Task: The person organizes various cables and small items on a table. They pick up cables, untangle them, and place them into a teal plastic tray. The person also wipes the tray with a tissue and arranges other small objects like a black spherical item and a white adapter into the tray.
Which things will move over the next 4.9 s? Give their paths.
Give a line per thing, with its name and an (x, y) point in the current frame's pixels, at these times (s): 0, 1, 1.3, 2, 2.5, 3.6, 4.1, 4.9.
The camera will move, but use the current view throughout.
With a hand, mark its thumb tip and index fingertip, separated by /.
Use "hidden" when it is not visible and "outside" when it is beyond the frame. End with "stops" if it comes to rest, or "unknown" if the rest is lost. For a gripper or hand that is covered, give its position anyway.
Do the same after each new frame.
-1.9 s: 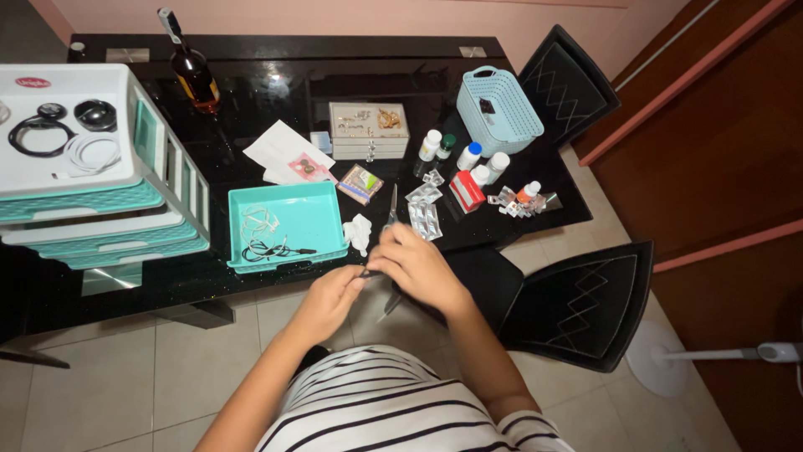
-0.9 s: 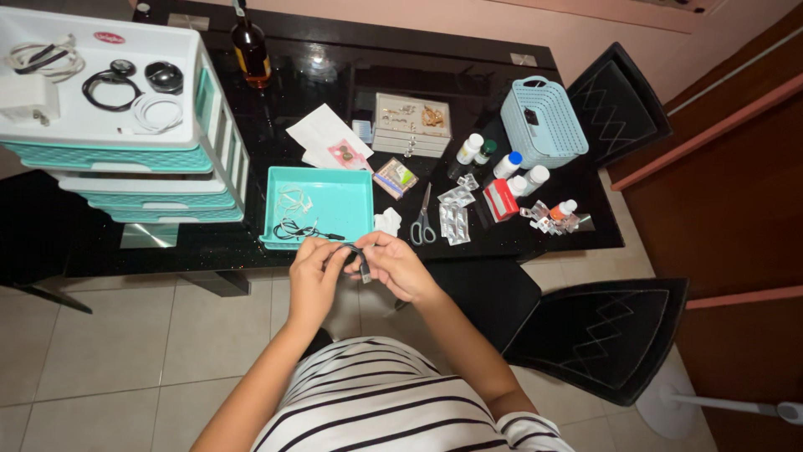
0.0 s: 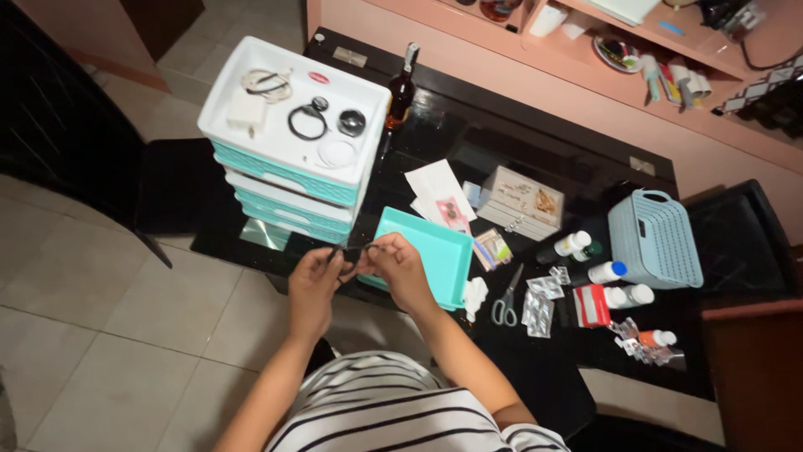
short thick black cable: (348, 255) (280, 102) (295, 115) (281, 111) stops
thin black USB cable: (379, 263) (379, 263) (379, 263) (379, 263) (379, 263) (366, 267) (389, 255) (404, 247)
left hand: (338, 258)/(340, 255) (277, 82)/(281, 77) (309, 91)/(309, 91) (283, 179)/(286, 173) (337, 273)/(340, 270) (353, 301)/(350, 295) (362, 295)/(360, 286) (393, 264)/(382, 253)
right hand: (375, 249)/(373, 246) (322, 121)/(322, 111) (344, 151)/(342, 147) (412, 254)/(412, 248) (377, 244)/(391, 237) (388, 277)/(383, 258) (407, 265)/(401, 257) (415, 221)/(396, 239)

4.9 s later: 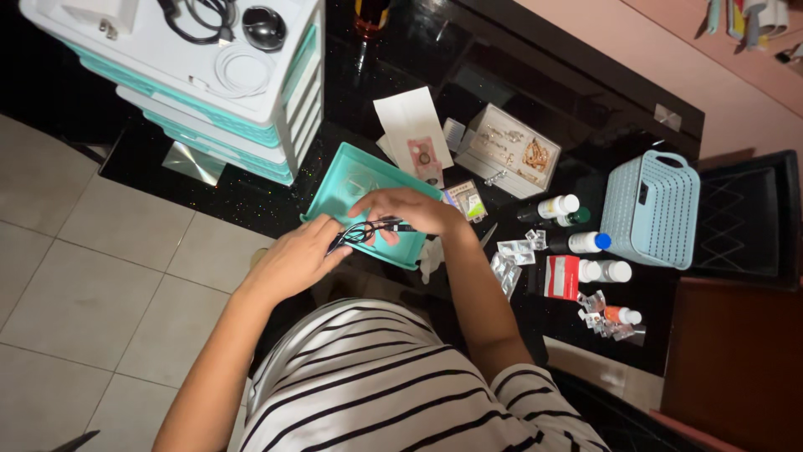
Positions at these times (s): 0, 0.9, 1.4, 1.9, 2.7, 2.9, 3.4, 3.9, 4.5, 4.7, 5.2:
thin black USB cable: (364, 231) (326, 240) (285, 237) (217, 188) (220, 6) outside outside outside stops
left hand: (349, 253)/(337, 235) (327, 254)/(323, 237) (286, 250)/(273, 244) (222, 204)/(209, 198) (195, 12)/outside outside outside (204, 44)/(211, 28) (301, 240)/(313, 229) (315, 240)/(321, 229) (336, 236)/(337, 220)
right hand: (379, 199)/(357, 218) (334, 242)/(338, 228) (290, 245)/(285, 235) (228, 198)/(227, 183) (251, 42)/outside (285, 8)/outside outside (338, 66)/(346, 50) (376, 206)/(388, 192) (369, 190)/(381, 177) (370, 201)/(373, 200)

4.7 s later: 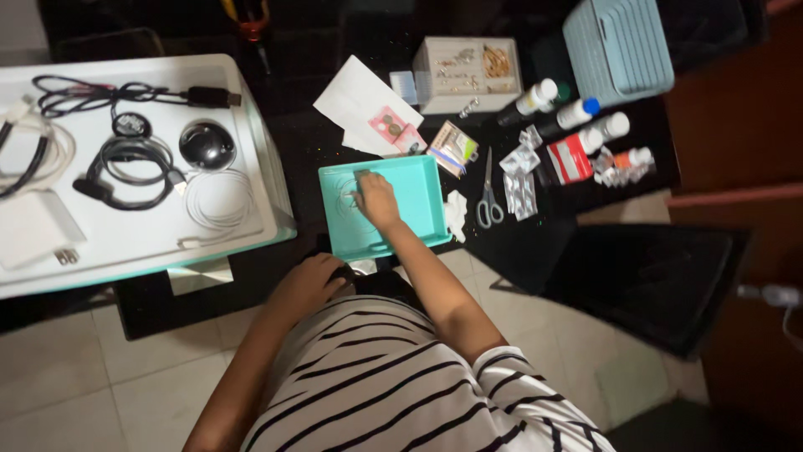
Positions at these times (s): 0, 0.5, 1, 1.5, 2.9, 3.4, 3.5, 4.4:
white earphones: (351, 198) (361, 210) (399, 277) (437, 419) outside outside outside outside
left hand: (343, 281)/(340, 266) (361, 266)/(351, 250) (398, 276)/(394, 260) (444, 425)/(431, 411) outside outside outside outside
right hand: (355, 195)/(359, 176) (363, 207)/(364, 204) (400, 260)/(391, 251) (432, 381)/(424, 377) outside outside outside outside

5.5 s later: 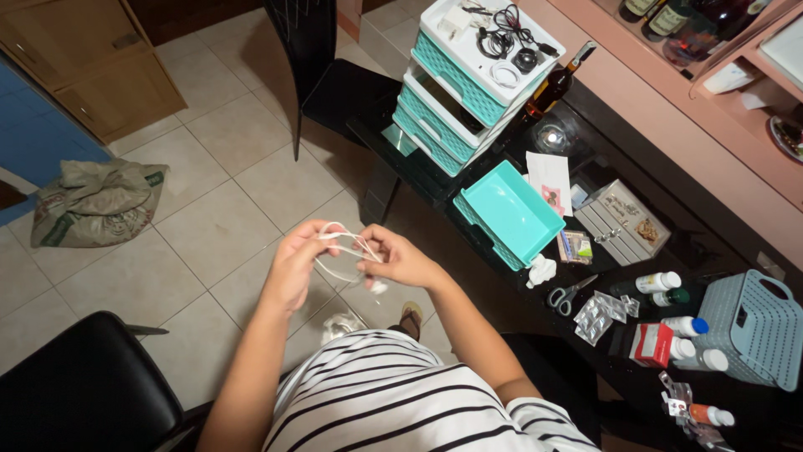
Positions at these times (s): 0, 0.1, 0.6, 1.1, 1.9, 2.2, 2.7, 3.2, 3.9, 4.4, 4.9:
white earphones: (349, 254) (344, 249) (328, 249) (334, 263) (358, 267) (380, 275) (381, 269) (339, 248) (370, 249) (351, 268) (363, 248)
left hand: (330, 239)/(340, 231) (307, 231)/(316, 227) (288, 225)/(286, 204) (279, 235)/(279, 216) (376, 273)/(373, 236) (366, 281)/(371, 290) (345, 278)/(348, 291) (305, 271)/(325, 222) (307, 250)/(337, 240) (346, 279)/(366, 276) (328, 257)/(326, 276)
right hand: (360, 267)/(358, 251) (366, 263)/(370, 250) (376, 260)/(368, 239) (399, 227)/(394, 236) (372, 265)/(356, 247) (383, 282)/(383, 273) (421, 257)/(420, 266) (393, 262)/(382, 266) (451, 242)/(429, 251) (384, 292)/(387, 229) (423, 232)/(420, 234)

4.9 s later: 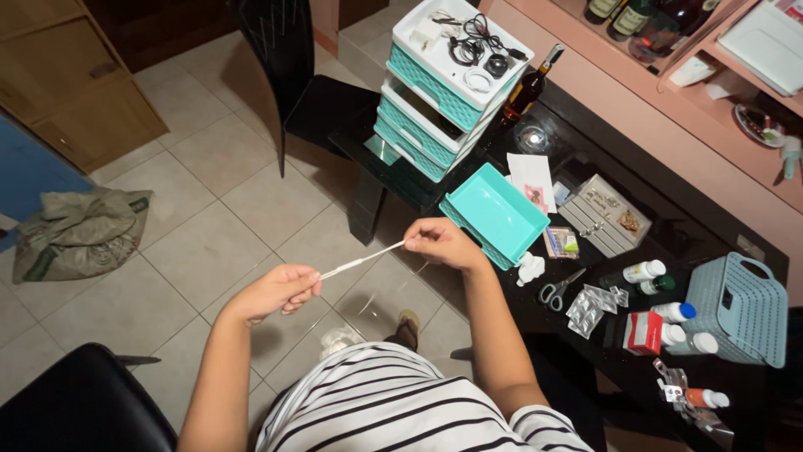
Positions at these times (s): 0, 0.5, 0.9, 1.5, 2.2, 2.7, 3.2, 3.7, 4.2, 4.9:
white earphones: (351, 265) (297, 249) (329, 257) (322, 254) (336, 254) (354, 271) (360, 287) (351, 266) stops
left hand: (317, 277)/(316, 295) (261, 232)/(271, 221) (323, 250)/(332, 247) (303, 237)/(314, 225) (322, 244)/(344, 228) (352, 263)/(370, 263) (360, 268)/(381, 280) (360, 275)/(358, 262) (351, 271)/(354, 239) (358, 291)/(360, 243)
right hand: (409, 244)/(407, 246) (365, 274)/(364, 272) (354, 274)/(350, 271) (349, 290)/(344, 287) (356, 279)/(359, 278) (370, 253)/(366, 252) (372, 259)/(377, 258) (376, 281)/(374, 281) (367, 291)/(355, 284) (370, 283)/(361, 277)

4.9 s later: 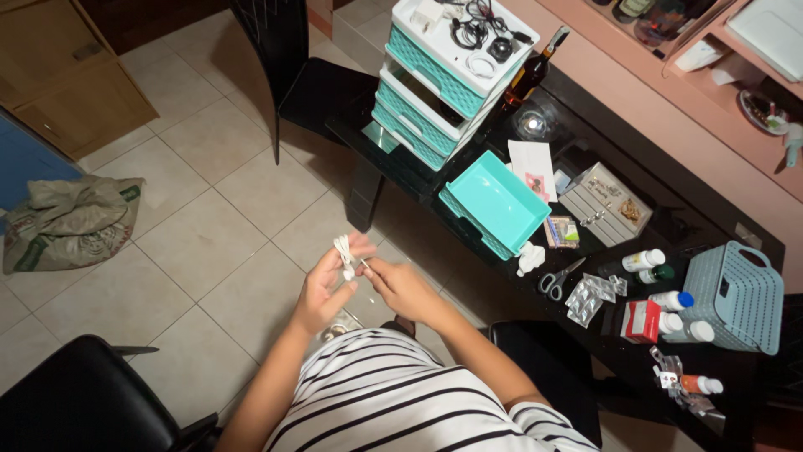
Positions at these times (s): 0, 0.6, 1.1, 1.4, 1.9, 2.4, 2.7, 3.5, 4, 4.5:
white earphones: (345, 254) (352, 270) (342, 259) (338, 247) (356, 194) (409, 114) (419, 80) (434, 16) outside outside
left hand: (354, 284)/(356, 235) (347, 263)/(353, 283) (331, 245)/(334, 264) (334, 238)/(337, 255) (352, 187)/(352, 194) (404, 117)/(404, 120) (417, 79)/(415, 84) outside/(437, 9) outside outside
right hand: (366, 275)/(357, 270) (384, 267)/(382, 260) (354, 242)/(351, 238) (349, 238)/(348, 233) (362, 190)/(363, 184) (398, 132)/(407, 105) (417, 91)/(425, 80) (451, 23)/(460, 20) outside (436, 11)/(450, 3)

